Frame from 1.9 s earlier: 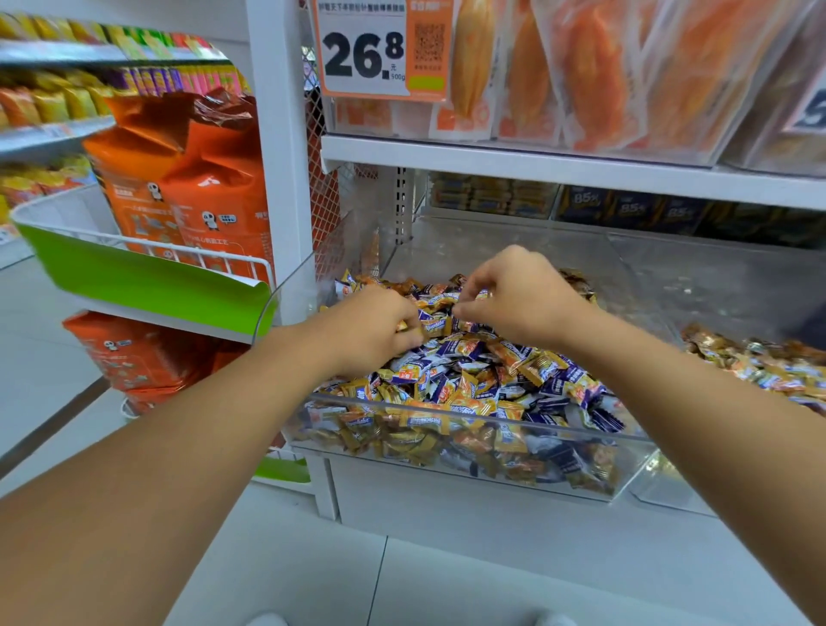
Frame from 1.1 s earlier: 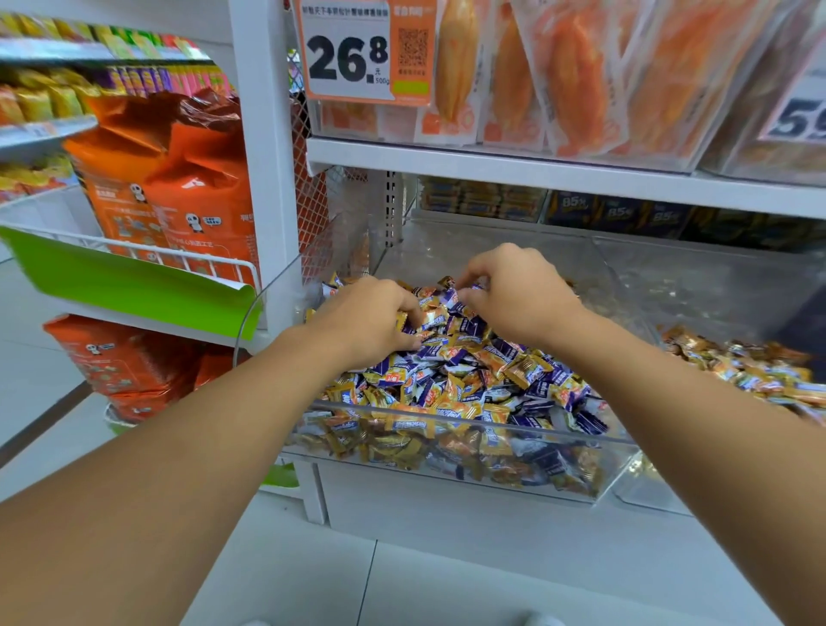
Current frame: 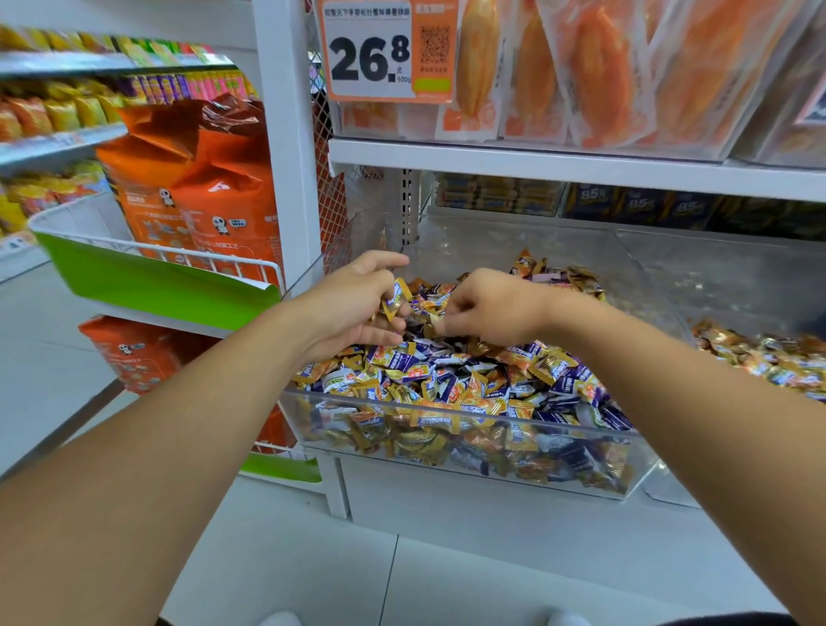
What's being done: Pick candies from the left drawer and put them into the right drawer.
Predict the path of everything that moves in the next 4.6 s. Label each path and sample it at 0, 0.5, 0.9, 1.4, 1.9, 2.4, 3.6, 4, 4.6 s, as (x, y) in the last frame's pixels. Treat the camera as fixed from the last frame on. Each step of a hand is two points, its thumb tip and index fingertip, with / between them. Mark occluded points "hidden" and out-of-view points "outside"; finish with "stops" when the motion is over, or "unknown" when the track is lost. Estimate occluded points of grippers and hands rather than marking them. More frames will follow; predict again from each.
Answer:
bunch of gold-wrapped candies: (394, 299) (390, 313) (399, 304) (558, 283) (789, 312) hidden hidden hidden hidden
bunch of gold-wrapped candies: hidden hidden hidden (681, 272) outside hidden hidden hidden hidden
left hand: (388, 296)/(415, 274) (419, 341)/(418, 314) (409, 287)/(409, 303) (555, 265)/(561, 282) (815, 281)/(803, 301) (720, 276)/(736, 279) (488, 354)/(489, 333) (457, 282)/(465, 282) (481, 395)/(468, 378)
right hand: (433, 326)/(460, 339) (427, 282)/(439, 300) (443, 320)/(463, 330) (646, 265)/(647, 282) outside/(822, 323) (806, 294)/(774, 273) (523, 315)/(523, 331) (533, 388)/(547, 367) (503, 330)/(532, 323)

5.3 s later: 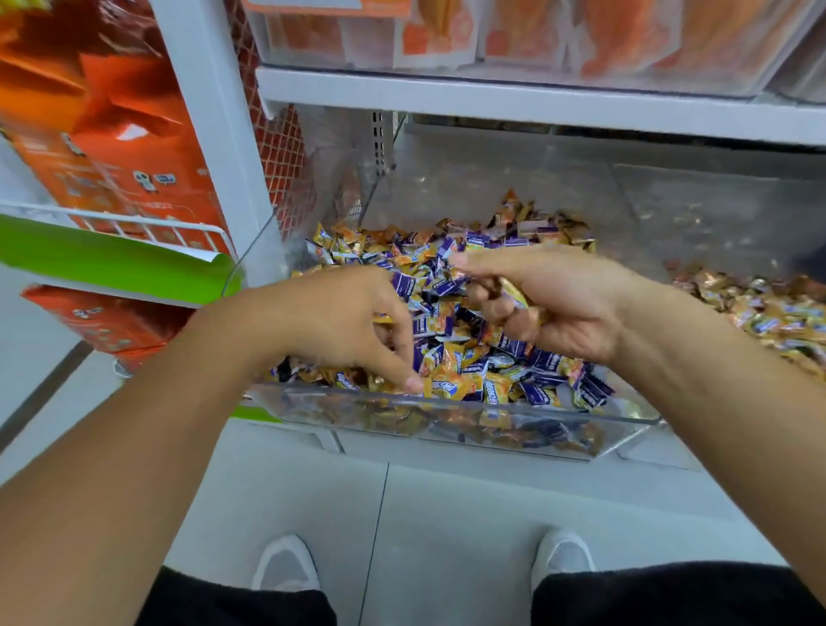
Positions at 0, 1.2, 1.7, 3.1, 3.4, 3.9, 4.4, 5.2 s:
bunch of gold-wrapped candies: (383, 319) (362, 340) (358, 316) (455, 244) (740, 228) hidden hidden hidden
bunch of gold-wrapped candies: (514, 294) (454, 346) (445, 289) (602, 226) (785, 282) (817, 284) hidden hidden
left hand: (431, 383)/(413, 371) (382, 394)/(397, 367) (393, 331)/(372, 341) (491, 252)/(477, 269) (752, 233)/(730, 255) (768, 205)/(723, 223) (582, 258)/(584, 239) (363, 320)/(377, 293)
right hand: (446, 265)/(474, 282) (433, 383)/(430, 352) (433, 291)/(459, 309) (582, 252)/(594, 249) (756, 274)/(758, 282) (808, 248)/(766, 265) (780, 264)/(795, 257) (433, 299)/(410, 276)

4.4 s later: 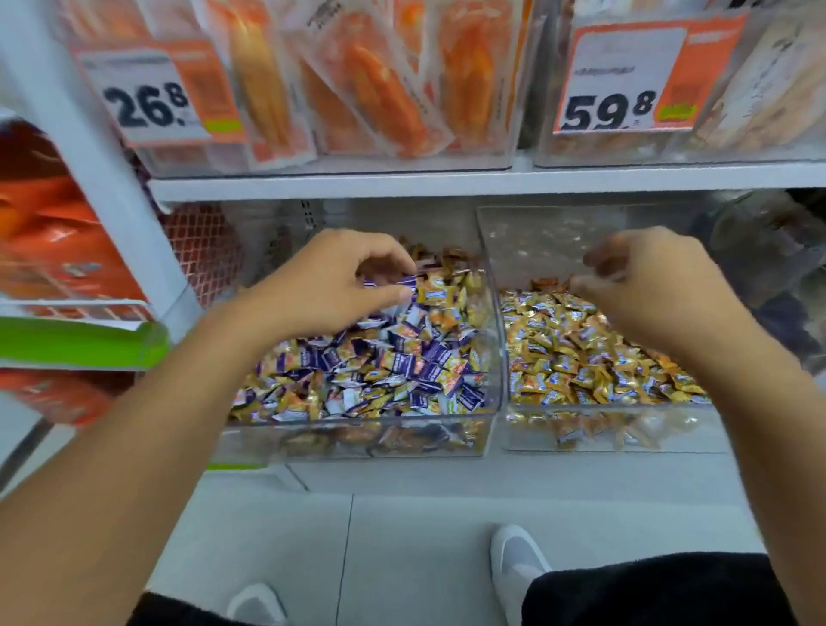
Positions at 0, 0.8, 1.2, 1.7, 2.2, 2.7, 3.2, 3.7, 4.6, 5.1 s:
bunch of gold-wrapped candies: hidden hidden hidden hidden hidden hidden hidden hidden (315, 402) (313, 347)
left hand: (411, 296)/(415, 280) (267, 367)/(276, 342) (247, 416)/(232, 389) (272, 390)/(251, 393) (276, 337)/(273, 343) (264, 403)/(258, 370) (264, 385)/(267, 351) (277, 404)/(276, 361) (242, 425)/(237, 412) (248, 358)/(241, 364)
right hand: (564, 281)/(580, 272) (312, 343)/(292, 326) (338, 366)/(325, 333) (354, 416)/(350, 394) (319, 312)/(330, 314) (316, 360)/(317, 331) (259, 362)/(298, 381) (267, 424)/(290, 393) (305, 424)/(295, 424) (281, 336)/(283, 337)

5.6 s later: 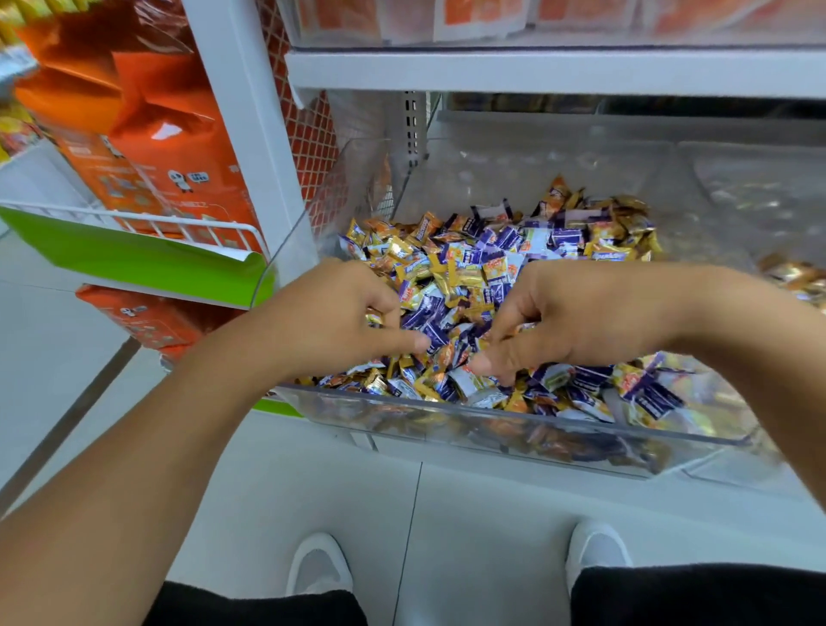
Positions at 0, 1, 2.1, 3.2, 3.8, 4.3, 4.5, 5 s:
bunch of gold-wrapped candies: (373, 329) (373, 325) (382, 326) (433, 294) (549, 288) outside outside hidden
bunch of gold-wrapped candies: (498, 303) (528, 297) (497, 357) (546, 375) (739, 211) outside outside hidden
left hand: (427, 340)/(390, 351) (400, 344)/(397, 357) (434, 370)/(421, 371) (448, 312)/(433, 338) (585, 269)/(605, 295) outside outside (626, 215)/(621, 234)
right hand: (461, 365)/(498, 386) (484, 319)/(504, 335) (468, 381)/(488, 374) (538, 410)/(562, 412) (711, 191)/(668, 233) outside outside outside/(798, 241)

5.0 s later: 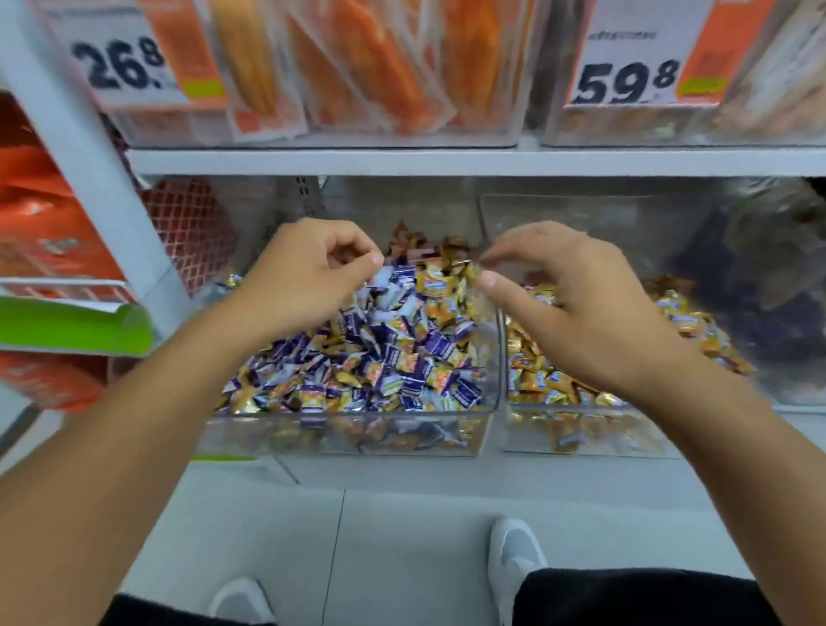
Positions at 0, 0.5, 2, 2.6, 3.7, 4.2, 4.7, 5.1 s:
left hand: (386, 258)/(386, 271) (281, 401)/(298, 317) (312, 330)/(315, 286) (269, 305)/(265, 258) (270, 268)/(298, 268) (259, 406)/(261, 356) (230, 307)/(260, 309) (265, 292)/(261, 304)
right hand: (480, 270)/(476, 269) (345, 384)/(334, 363) (375, 236)/(403, 260) (287, 268)/(310, 280) (344, 297)/(358, 302) (349, 269)/(341, 267) (317, 343)/(350, 340) (335, 243)/(357, 282)

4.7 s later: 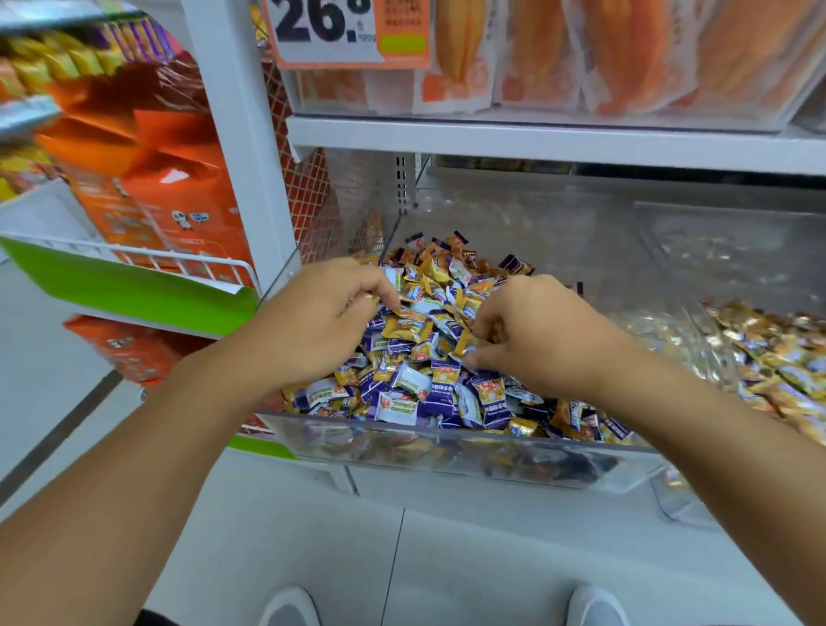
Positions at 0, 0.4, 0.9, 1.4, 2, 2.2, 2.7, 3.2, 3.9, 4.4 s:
bunch of gold-wrapped candies: hidden (389, 288) hidden hidden (450, 270) (456, 288) (488, 288) (526, 288) (775, 301) hidden
bunch of gold-wrapped candies: (549, 290) (542, 291) (527, 329) (514, 362) (529, 321) (533, 308) (616, 270) (682, 259) outside outside
left hand: (374, 299)/(406, 304) (410, 286)/(401, 299) (436, 283)/(460, 290) (500, 326)/(502, 310) (448, 252)/(451, 266) (465, 282)/(472, 280) (530, 363)/(528, 336) (545, 261)/(540, 287) (799, 266)/(819, 294) (809, 286)/outside
right hand: (461, 351)/(501, 353) (507, 239)/(537, 287) (529, 273)/(527, 306) (494, 391)/(512, 367) (517, 336)/(527, 316) (514, 317)/(544, 326) (591, 240)/(572, 263) (660, 226)/(642, 249) outside outside

